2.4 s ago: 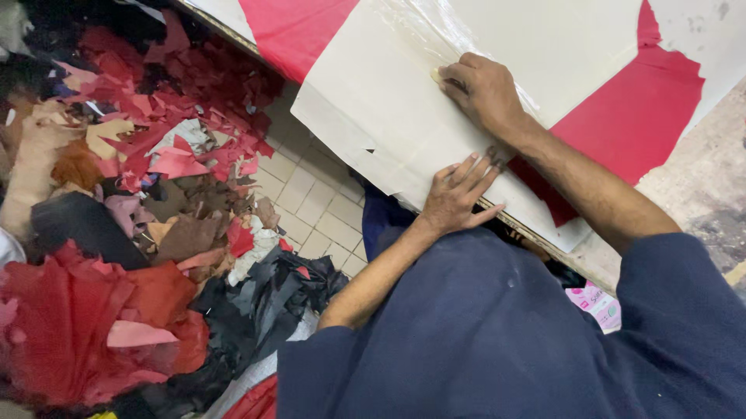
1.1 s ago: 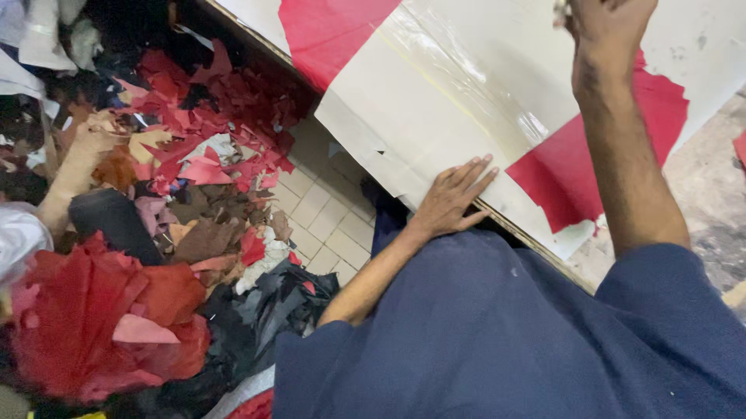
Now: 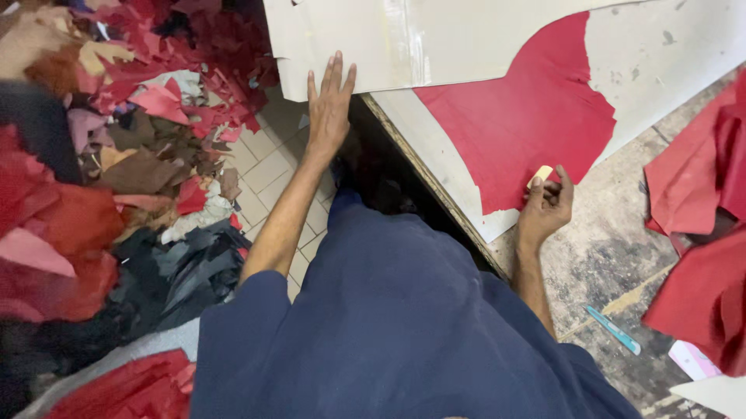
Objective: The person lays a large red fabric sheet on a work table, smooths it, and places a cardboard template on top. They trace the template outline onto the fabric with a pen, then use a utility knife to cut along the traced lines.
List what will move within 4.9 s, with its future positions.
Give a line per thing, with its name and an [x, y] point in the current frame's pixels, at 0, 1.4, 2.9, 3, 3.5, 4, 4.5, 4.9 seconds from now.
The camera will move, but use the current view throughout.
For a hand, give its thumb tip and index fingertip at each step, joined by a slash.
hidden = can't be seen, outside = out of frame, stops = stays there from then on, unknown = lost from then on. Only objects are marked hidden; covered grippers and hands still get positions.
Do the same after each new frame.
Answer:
cardboard template with printed back: [425, 33] outside outside outside outside [470, 86] [472, 123] [464, 128]
pale yellow marking chalk: [540, 177] [492, 24] outside outside [632, 244] [625, 245] stops
left hand: [333, 101]/[355, 62] [455, 154]/[469, 100] [445, 146]/[463, 94] [373, 83]/[362, 41] [305, 64]/[307, 59] [396, 195]/[390, 170] [342, 116]/[341, 91] [366, 120]/[370, 91]
right hand: [538, 176]/[557, 165] [488, 59]/[498, 46] outside outside [626, 253]/[651, 252] [448, 185]/[469, 171] [446, 221]/[486, 214] [462, 229]/[494, 225]

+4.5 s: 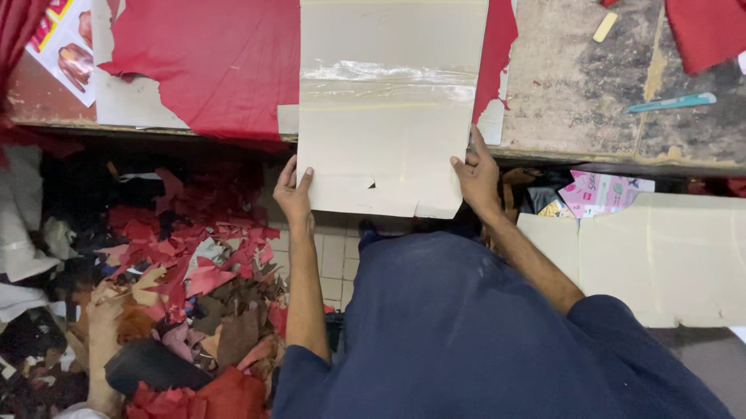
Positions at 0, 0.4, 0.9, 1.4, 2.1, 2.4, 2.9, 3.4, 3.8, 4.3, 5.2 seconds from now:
cardboard template with printed back: [390, 79] [391, 87] [395, 80] [397, 71] [396, 68] [397, 67] [396, 60] stops
pale yellow marking chalk: [605, 27] [605, 27] [605, 27] [605, 27] [605, 27] [605, 27] [605, 27] [570, 56] [487, 94] [496, 39] [471, 173]
left hand: [310, 168]/[293, 153] [327, 154]/[310, 132] [332, 148]/[314, 127] [325, 154]/[311, 133] [317, 161]/[300, 138] [322, 153]/[305, 132] [424, 116]/[404, 70] [426, 122]/[408, 73] stops
right hand: [452, 160]/[476, 125] [470, 154]/[490, 126] [476, 150]/[496, 127] [467, 155]/[488, 134] [458, 162]/[477, 139] [456, 162]/[476, 140] [542, 102]/[562, 82] [564, 71]/[568, 59] [481, 109]/[494, 87] [494, 50]/[504, 26] [472, 184]/[486, 163]

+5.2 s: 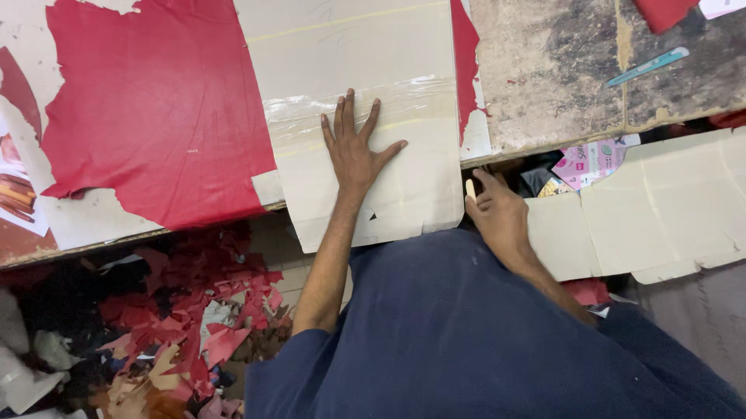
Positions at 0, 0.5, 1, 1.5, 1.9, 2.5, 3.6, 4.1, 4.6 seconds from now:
cardboard template with printed back: [357, 91] [352, 83] [361, 87] [366, 87] [367, 85] [369, 97] [376, 96] stops
pale yellow marking chalk: [471, 190] [441, 109] [456, 107] [460, 108] [461, 102] [461, 113] hidden [289, 44] [291, 111]
left hand: [406, 146]/[377, 101] [310, 135]/[260, 118] [305, 143]/[267, 118] [309, 144]/[270, 121] [311, 141]/[273, 117] [280, 123]/[288, 113] [344, 71]/[333, 43] [356, 85]/[338, 63] [360, 79]/[336, 57]
right hand: [470, 194]/[479, 170] [442, 116]/[444, 105] [455, 113]/[458, 106] [459, 113]/[462, 107] [463, 108]/[465, 100] [461, 117]/[466, 112] [308, 152]/[311, 136] [295, 55]/[293, 32] [291, 116]/[299, 97]

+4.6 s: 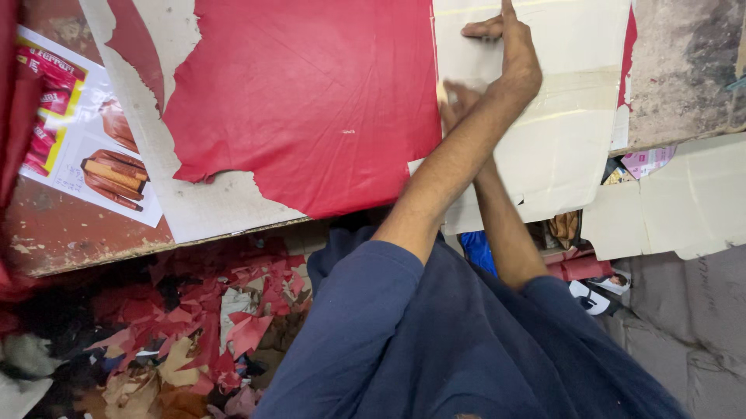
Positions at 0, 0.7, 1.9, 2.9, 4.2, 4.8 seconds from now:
cardboard template with printed back: [532, 81] [532, 81] [532, 81] [525, 94] [520, 99] [519, 104]
pale yellow marking chalk: [442, 93] [550, 216] [535, 223] [579, 179] [575, 183] [573, 183]
left hand: [488, 63]/[472, 37] [453, 99]/[470, 43] [226, 129]/[147, 146] [426, 165]/[417, 163] [418, 164]/[410, 162] [418, 166]/[411, 162]
right hand: [440, 98]/[450, 78] [546, 216]/[549, 214] [532, 218]/[525, 217] [573, 171]/[573, 171] [565, 175]/[564, 173] [563, 175]/[562, 173]

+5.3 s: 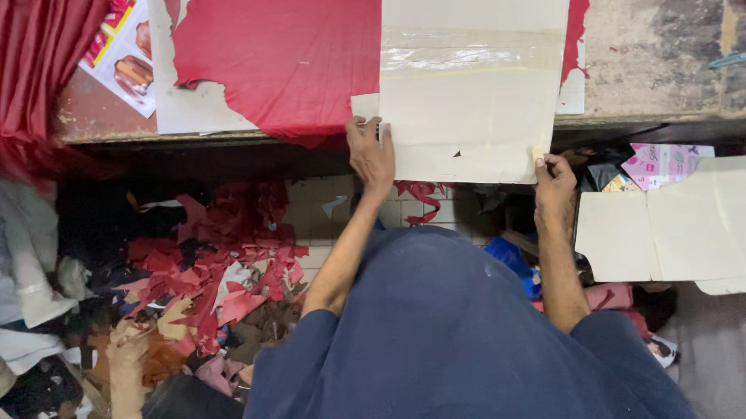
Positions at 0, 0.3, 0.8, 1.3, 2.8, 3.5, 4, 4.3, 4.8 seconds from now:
cardboard template with printed back: [472, 58] [474, 57] [485, 36] [305, 73] [306, 60] [311, 60] [307, 61] [312, 63] [327, 72]
pale yellow marking chalk: [539, 155] [549, 145] [611, 77] [585, 59] stops
left hand: [387, 128]/[375, 119] [476, 192]/[484, 138] [481, 124]/[488, 96] [289, 130]/[290, 121] [243, 130]/[224, 115] [247, 135]/[229, 121] [251, 133]/[232, 119] [255, 133]/[237, 120] [269, 129]/[248, 109]
right hand: [537, 157]/[537, 155] [548, 150]/[550, 150] [611, 73]/[616, 73] [443, 116]/[449, 90] [375, 139]/[396, 112] [379, 137]/[399, 108] [380, 144]/[400, 113] [374, 111]/[376, 80] [378, 107]/[376, 47]

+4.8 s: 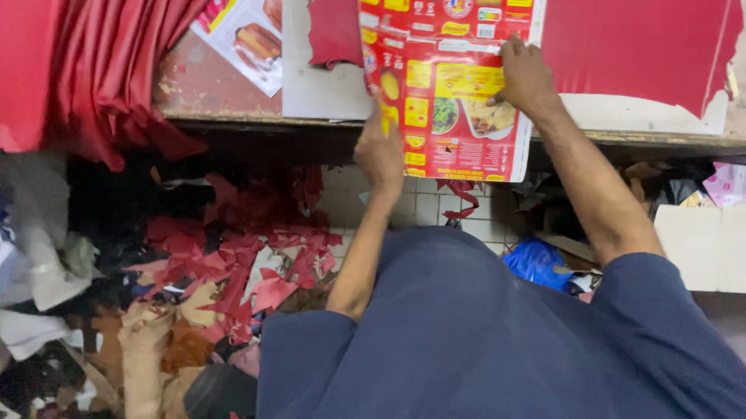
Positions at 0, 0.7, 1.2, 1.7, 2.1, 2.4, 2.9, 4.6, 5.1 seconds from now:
cardboard template with printed back: [449, 64] [500, 26] [500, 19] [477, 34] [464, 39] [447, 29] stops
left hand: [393, 121]/[374, 97] [488, 110]/[491, 112] [502, 101]/[500, 104] [446, 106]/[448, 97] [416, 108]/[416, 87] [349, 77]/[336, 54] [348, 59]/[348, 59] [445, 84]/[394, 24] [456, 85]/[411, 25]
right hand: [487, 106]/[502, 43] [530, 77]/[500, 32] [524, 74]/[501, 28] [524, 102]/[499, 29] [520, 103]/[496, 30] [513, 104]/[488, 32] [498, 107]/[476, 34] outside outside

